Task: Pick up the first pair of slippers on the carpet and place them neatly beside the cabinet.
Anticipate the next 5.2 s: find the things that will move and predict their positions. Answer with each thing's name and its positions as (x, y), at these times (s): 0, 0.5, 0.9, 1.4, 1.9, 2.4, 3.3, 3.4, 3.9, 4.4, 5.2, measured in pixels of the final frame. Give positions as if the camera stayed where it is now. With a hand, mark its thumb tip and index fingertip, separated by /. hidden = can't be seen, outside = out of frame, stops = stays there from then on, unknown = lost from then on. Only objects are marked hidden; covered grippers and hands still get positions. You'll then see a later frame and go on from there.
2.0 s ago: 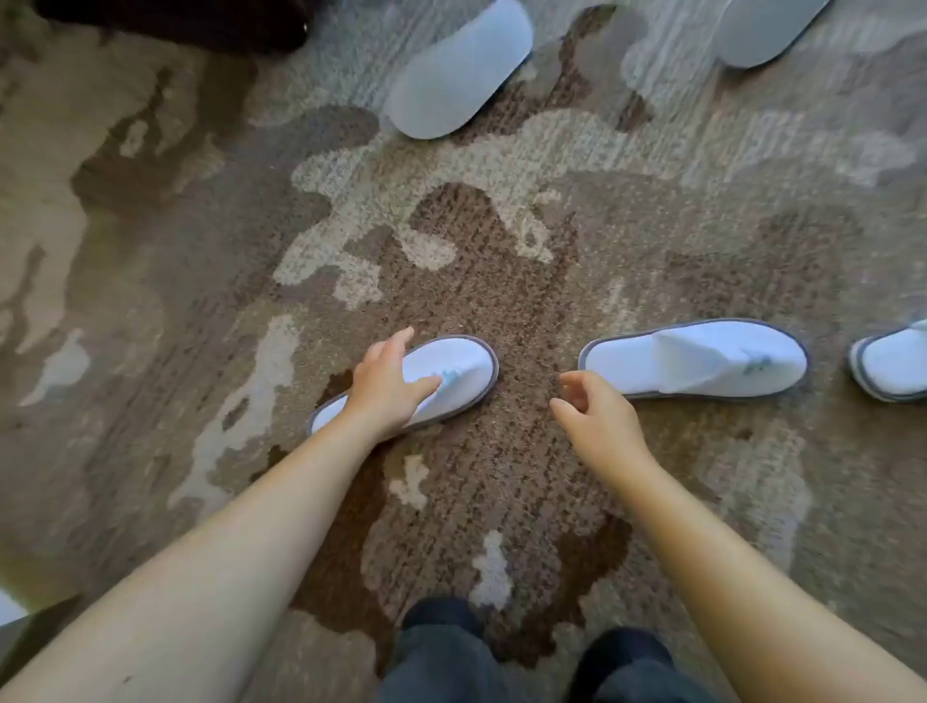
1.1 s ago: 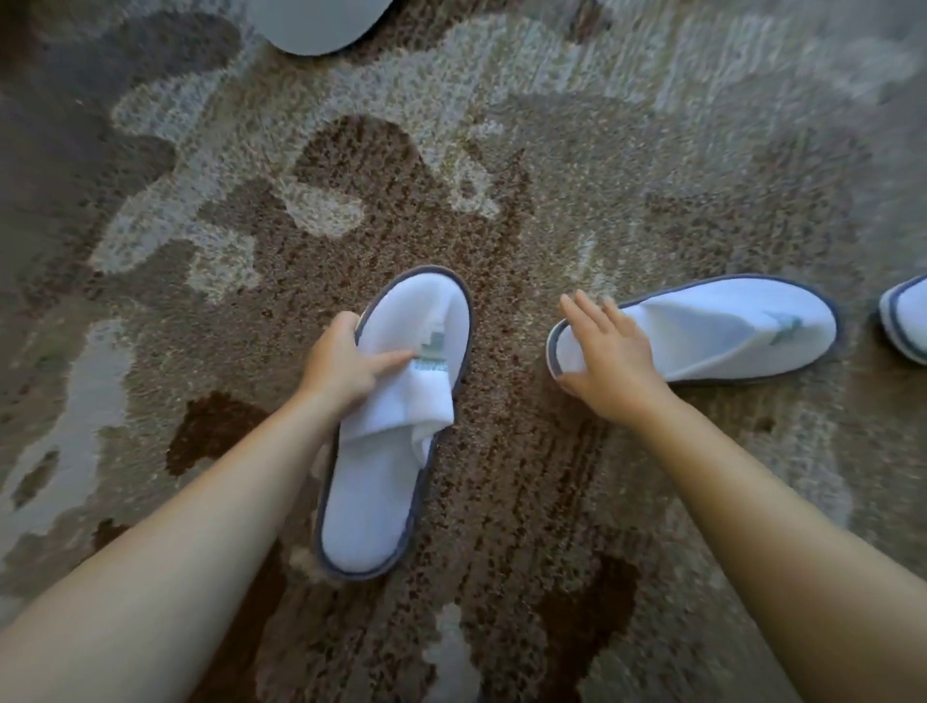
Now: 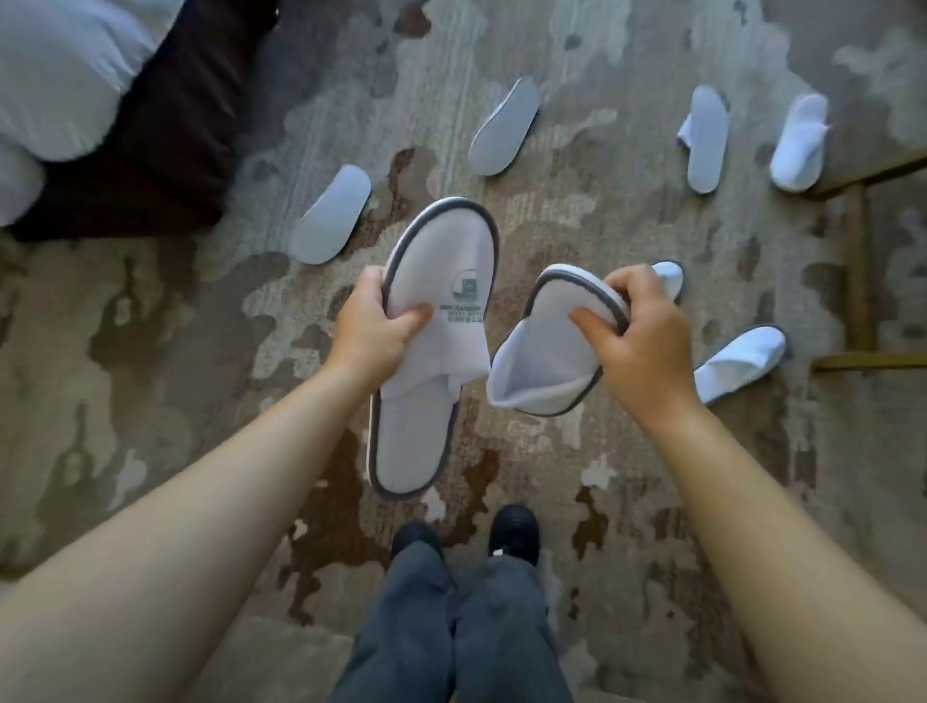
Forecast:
white slipper with grey trim and creased upper: (432, 348) outside hidden hidden outside outside outside outside outside outside outside
white slipper with grey trim and green logo: (553, 342) outside hidden hidden hidden outside outside outside outside outside outside
left hand: (430, 297)/(408, 288) outside unknown

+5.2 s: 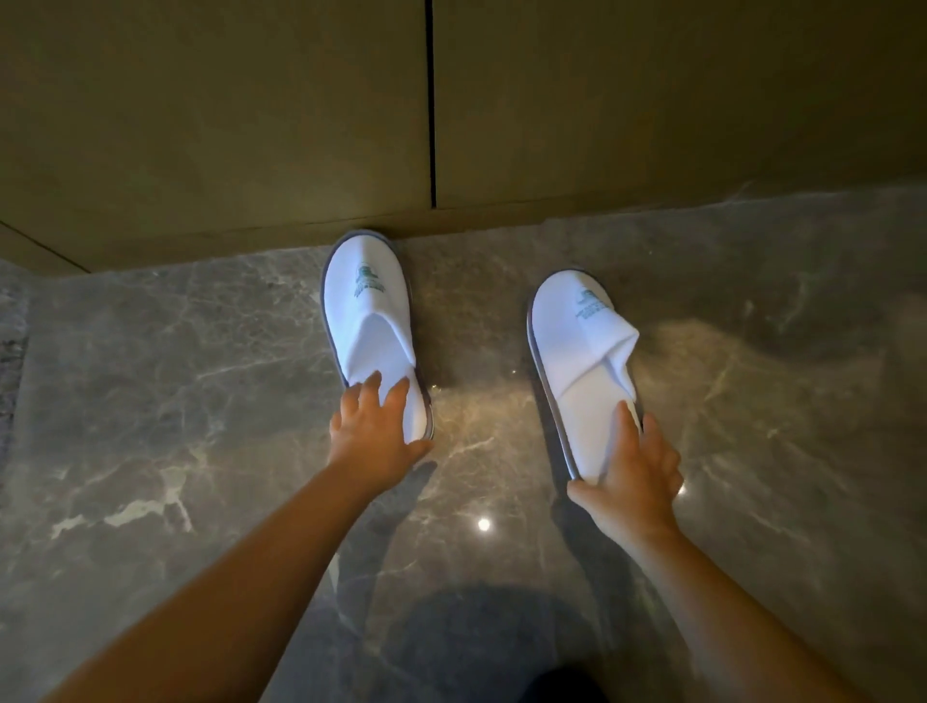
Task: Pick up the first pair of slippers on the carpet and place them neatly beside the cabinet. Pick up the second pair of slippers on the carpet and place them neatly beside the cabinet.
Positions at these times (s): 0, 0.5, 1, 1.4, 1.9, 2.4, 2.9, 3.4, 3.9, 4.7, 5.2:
white slipper with grey trim and creased upper: (585, 377) (758, 346) (697, 306) (699, 299) (809, 186) stops
left hand: (431, 435)/(401, 369) (599, 405)/(580, 354) (595, 431)/(565, 365) (597, 416)/(566, 376) unknown
right hand: (562, 479)/(614, 402) (754, 449)/(792, 380) (691, 391)/(714, 341) (702, 368)/(714, 337) unknown

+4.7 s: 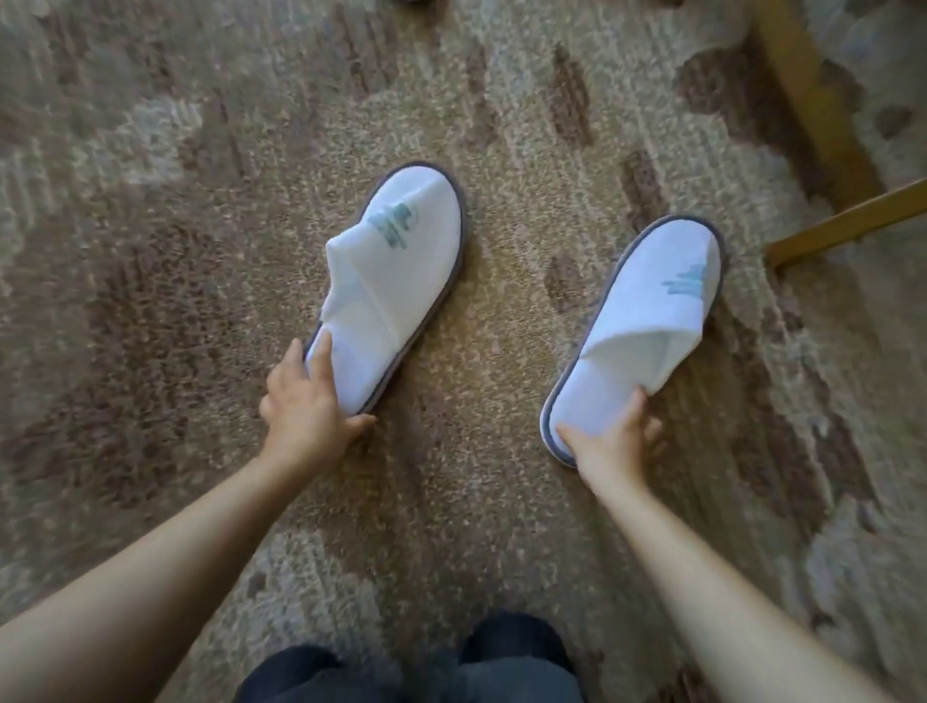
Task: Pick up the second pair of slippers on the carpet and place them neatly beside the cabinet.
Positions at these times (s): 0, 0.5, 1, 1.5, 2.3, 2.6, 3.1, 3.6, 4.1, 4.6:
white slipper with grey trim and green logo: (385, 287) (403, 302) hidden hidden hidden hidden hidden hidden hidden hidden
white slipper with grey trim and green logo: (637, 336) (598, 311) hidden hidden hidden hidden hidden hidden hidden outside
left hand: (376, 418)/(319, 327) (356, 381)/(330, 364) unknown
right hand: (558, 427)/(638, 387) (593, 385)/(619, 371) unknown

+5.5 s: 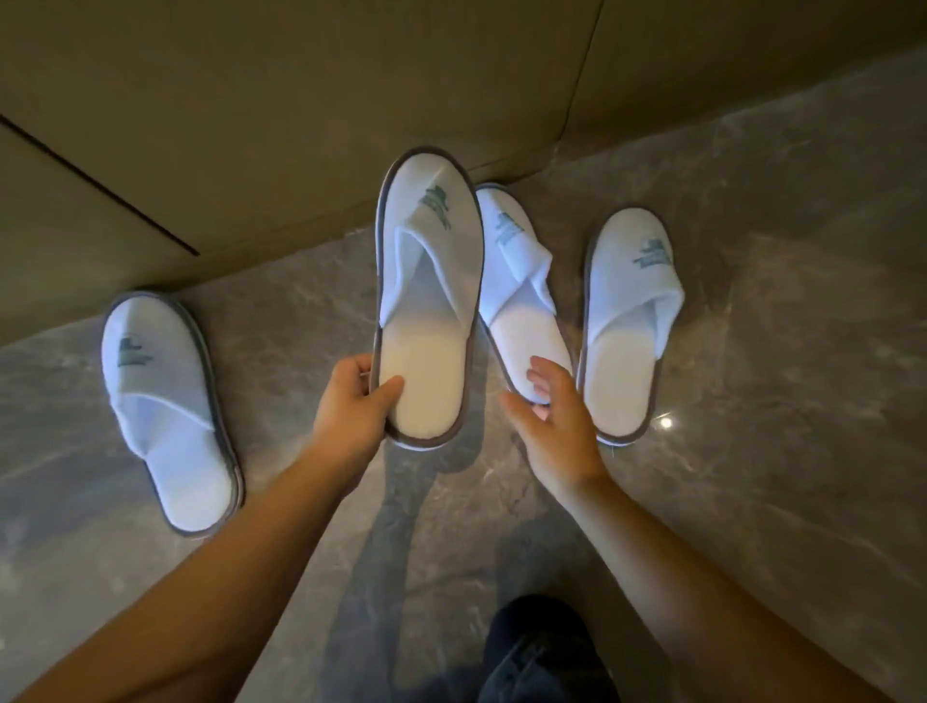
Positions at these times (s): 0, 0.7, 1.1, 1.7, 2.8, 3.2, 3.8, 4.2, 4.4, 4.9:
white slipper with grey trim and green logo: (427, 297) (310, 360) (311, 374) (292, 364) (279, 371) (283, 366) stops
left hand: (398, 375)/(391, 367) (235, 481)/(147, 448) (250, 483)/(147, 458) (242, 492)/(159, 461) (244, 492)/(156, 463) (244, 493)/(156, 463) (245, 493)/(157, 462) (309, 471)/(256, 415) (363, 480)/(321, 403) (363, 477)/(326, 398)
right hand: (492, 392)/(518, 358) (339, 412)/(358, 366) (320, 459)/(349, 380) (298, 493)/(301, 407) (290, 498)/(298, 416) (289, 489)/(306, 416) (293, 483)/(313, 411) (339, 449)/(365, 387) (439, 412)/(470, 355) (493, 382)/(530, 340)

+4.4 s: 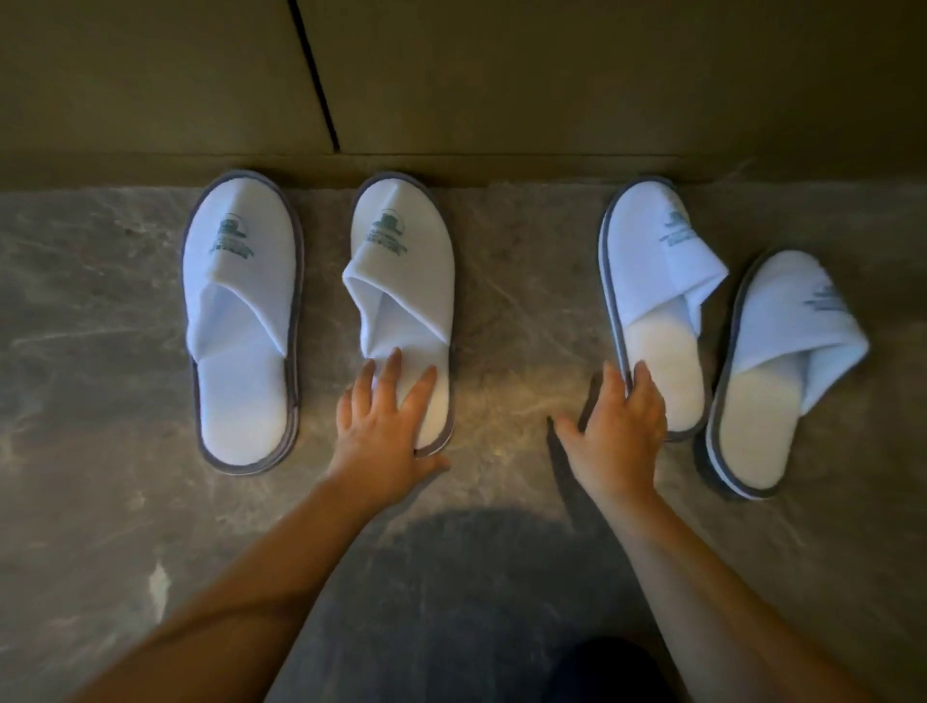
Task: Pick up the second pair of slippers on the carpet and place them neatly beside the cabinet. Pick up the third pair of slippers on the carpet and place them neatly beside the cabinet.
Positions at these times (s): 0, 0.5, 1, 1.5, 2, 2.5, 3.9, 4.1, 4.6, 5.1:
white slipper with grey trim and creased upper: (656, 304) (664, 302) (551, 307) (553, 302) (567, 292) stops
white slipper with grey trim and green logo: (779, 370) (779, 370) (779, 370) (779, 370) (779, 370) (791, 362) (801, 290) outside stops
left hand: (450, 457)/(426, 359) (448, 454)/(430, 355) (450, 452)/(431, 358) (456, 445)/(434, 355) (474, 442)/(443, 344) (595, 440)/(580, 346) (612, 432)/(576, 358) (752, 497)/(667, 406) unknown
right hand: (553, 408)/(607, 355) (614, 392)/(668, 359) (512, 409)/(572, 351) (514, 403)/(572, 345) (542, 399)/(599, 343) (708, 433)/(789, 398) (704, 379)/(735, 334) outside/(921, 321) unknown

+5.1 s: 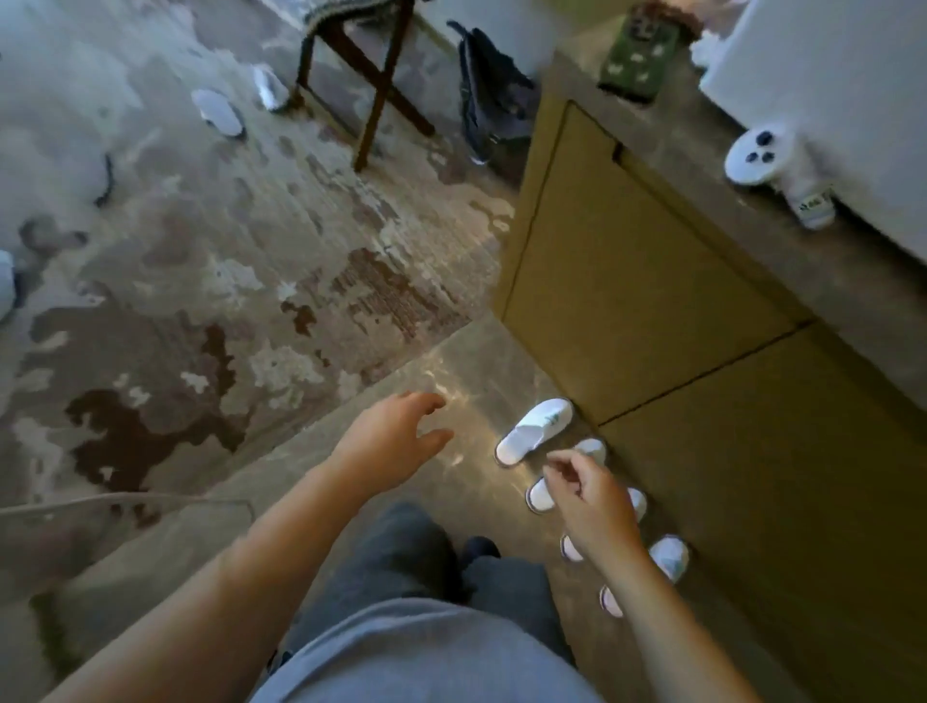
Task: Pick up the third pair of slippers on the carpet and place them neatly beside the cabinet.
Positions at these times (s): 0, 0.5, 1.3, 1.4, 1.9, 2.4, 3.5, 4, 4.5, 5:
white slipper with grey textured sole: (6, 283) (6, 283) (6, 283) (6, 283) (6, 283) (6, 283) outside outside outside outside
white slipper with grey textured sole: (93, 178) (93, 178) (93, 178) (93, 178) (93, 178) (93, 178) (20, 213) (32, 203) outside outside
left hand: (453, 424)/(446, 389) (169, 332)/(158, 327) outside outside outside outside outside outside outside outside
right hand: (542, 463)/(534, 461) (218, 235)/(221, 234) outside outside outside outside outside outside outside outside

